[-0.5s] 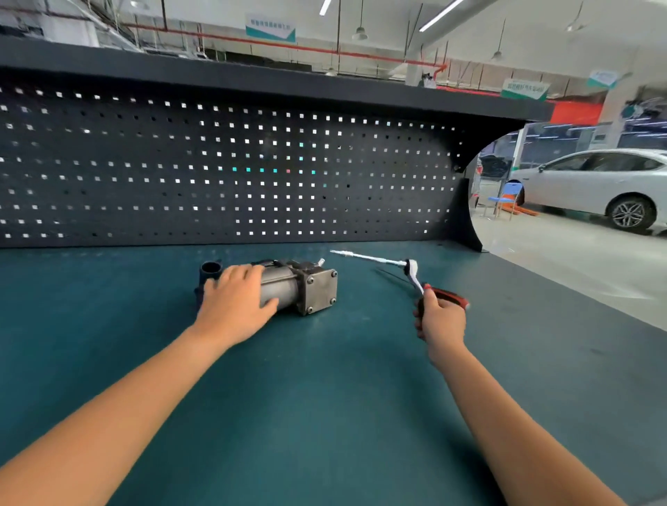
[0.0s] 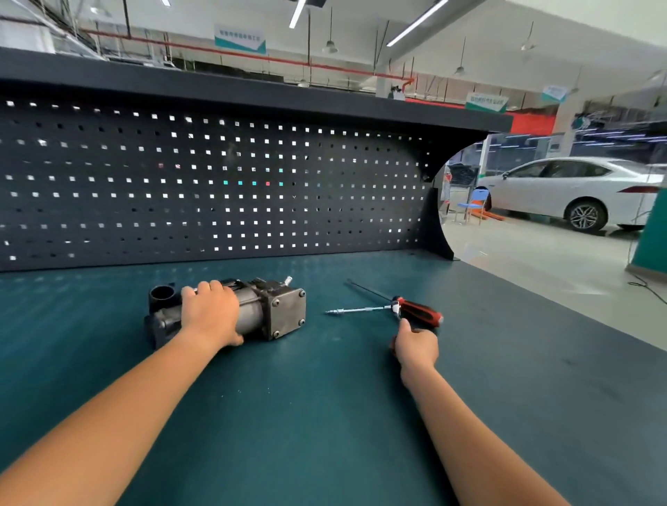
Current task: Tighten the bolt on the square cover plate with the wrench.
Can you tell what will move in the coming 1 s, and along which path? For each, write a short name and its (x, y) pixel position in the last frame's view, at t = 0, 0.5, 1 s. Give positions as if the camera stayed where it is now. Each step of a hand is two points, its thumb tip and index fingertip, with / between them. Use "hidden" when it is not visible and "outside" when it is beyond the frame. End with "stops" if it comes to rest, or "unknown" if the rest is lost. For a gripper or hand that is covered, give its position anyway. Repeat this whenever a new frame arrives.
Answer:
chrome ratchet wrench with extension: (394, 308) (383, 312) (380, 316)
grey metal pump with square cover plate: (238, 311) (239, 327) (236, 341)
left hand: (244, 332)/(223, 291) (243, 345)/(226, 302) (237, 367)/(222, 318)
right hand: (403, 321)/(395, 335) (379, 332)/(379, 335) (374, 332)/(385, 310)

